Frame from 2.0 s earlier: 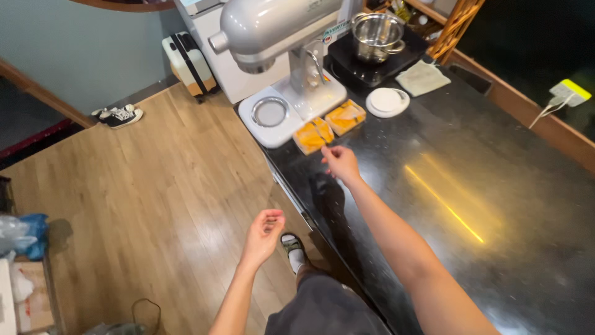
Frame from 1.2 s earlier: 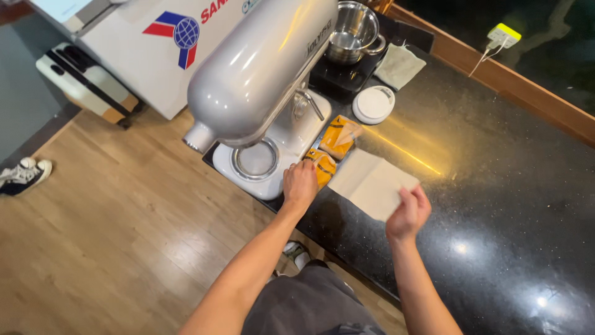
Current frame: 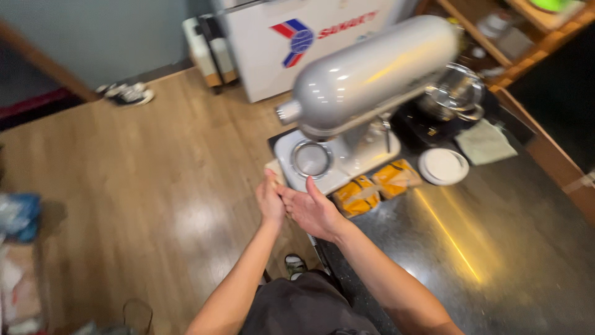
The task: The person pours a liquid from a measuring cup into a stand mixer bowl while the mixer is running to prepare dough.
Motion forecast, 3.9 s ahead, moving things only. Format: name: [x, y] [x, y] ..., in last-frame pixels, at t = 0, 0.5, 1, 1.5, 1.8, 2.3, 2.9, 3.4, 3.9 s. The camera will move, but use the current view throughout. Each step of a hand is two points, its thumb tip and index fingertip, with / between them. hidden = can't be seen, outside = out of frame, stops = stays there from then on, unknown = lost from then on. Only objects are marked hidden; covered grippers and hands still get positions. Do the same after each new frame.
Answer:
beige paper napkin: [273, 171] [218, 249] outside outside outside [109, 239] hidden hidden outside
left hand: [267, 171]/[278, 193] [230, 256]/[235, 240] outside outside outside [115, 242]/[127, 232] [177, 59]/[192, 64] [307, 9]/outside outside/[421, 8]
right hand: [314, 176]/[279, 199] [216, 257]/[213, 251] outside outside outside [120, 246]/[73, 233] [208, 51]/[173, 49] [322, 0]/[308, 2] outside/[411, 6]

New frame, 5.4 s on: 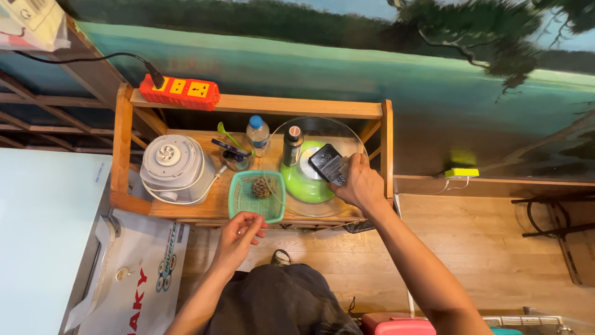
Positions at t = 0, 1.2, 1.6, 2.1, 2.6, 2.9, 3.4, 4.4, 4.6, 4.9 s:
black smartphone: [329, 164] [335, 182] stops
left hand: [260, 219]/[262, 222] outside outside outside unknown
right hand: [329, 186]/[353, 165] outside unknown

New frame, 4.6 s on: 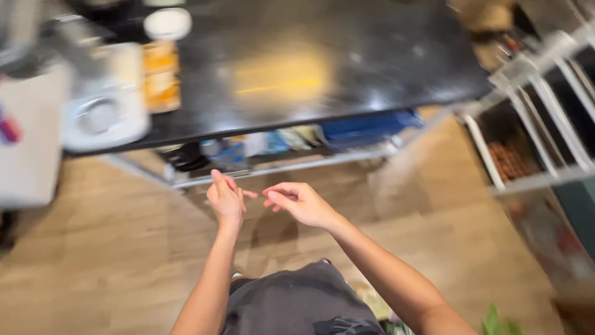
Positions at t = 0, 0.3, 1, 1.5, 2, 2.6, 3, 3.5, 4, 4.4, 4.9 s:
left hand: [212, 173]/[238, 193] [111, 204]/[125, 200] outside outside outside outside outside [24, 185]/[47, 188] [259, 169]/[260, 170] [412, 223]/[410, 223] [563, 245]/[557, 245]
right hand: [268, 198]/[260, 194] [114, 232]/[102, 212] outside outside outside outside outside [24, 201]/[43, 203] [269, 233]/[273, 232] [398, 321]/[394, 318] outside

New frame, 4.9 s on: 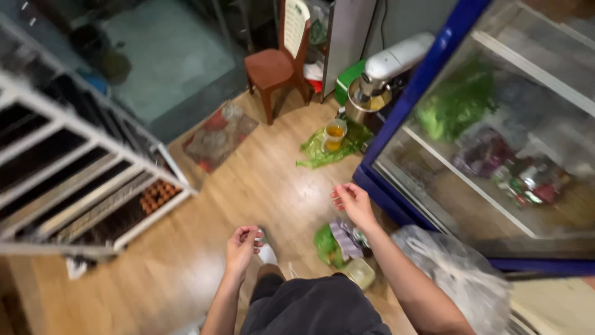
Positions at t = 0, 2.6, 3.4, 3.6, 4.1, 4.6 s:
left hand: [255, 228]/[256, 230] [269, 69]/[266, 72] [350, 88]/[349, 90] [353, 88]/[349, 91] stops
right hand: [339, 186]/[336, 191] [323, 139]/[324, 143] [327, 131]/[332, 141] [325, 146]/[329, 153] [331, 143]/[327, 144] [328, 148]/[322, 151]

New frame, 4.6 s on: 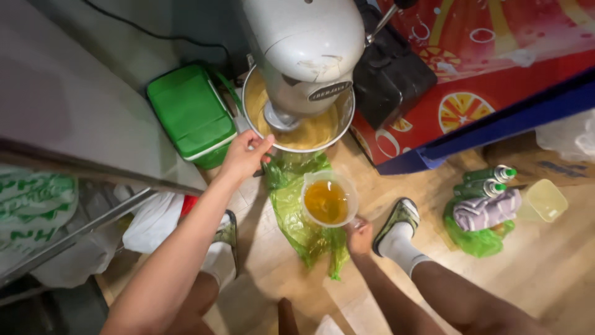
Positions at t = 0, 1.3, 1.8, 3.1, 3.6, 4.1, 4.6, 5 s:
clear plastic measuring cup: [328, 200] [363, 169] [361, 171] [359, 173] stops
left hand: [273, 135]/[266, 144] [273, 133]/[267, 141] [264, 128]/[269, 140] stops
right hand: [343, 217]/[353, 231] [392, 185]/[395, 194] [389, 180]/[395, 192] [386, 180]/[395, 191] stops

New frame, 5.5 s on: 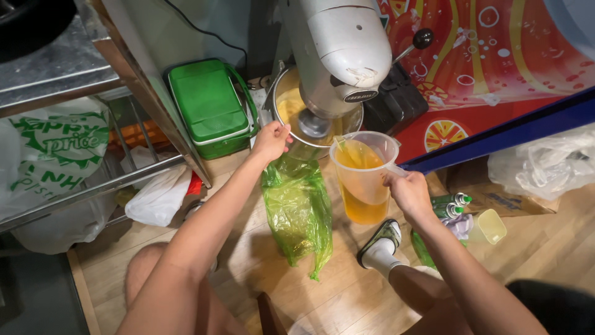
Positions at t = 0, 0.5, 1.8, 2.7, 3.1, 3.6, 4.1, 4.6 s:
clear plastic measuring cup: [363, 175] [360, 171] [352, 204] [346, 204] [348, 194] [346, 178] [358, 188] [365, 183]
brown plastic chair: [270, 315] [270, 315] [270, 315] [270, 315] [264, 305] [266, 306] [273, 326] [273, 326]
flat green plastic bag: [297, 212] [297, 212] [308, 193] [299, 200] [301, 191] stops
left hand: [288, 126]/[289, 137] [278, 122]/[282, 138] [286, 180]/[271, 192] [274, 185]/[261, 188] [310, 296]/[308, 304] [294, 289]/[289, 292] [280, 271]/[276, 268] [276, 103]/[269, 88]
right hand: [387, 181]/[391, 192] [376, 191]/[379, 201] [357, 231]/[364, 238] [351, 231]/[362, 238] [359, 223]/[362, 235] [351, 204]/[353, 213] [362, 221]/[366, 228] [377, 214]/[383, 222]

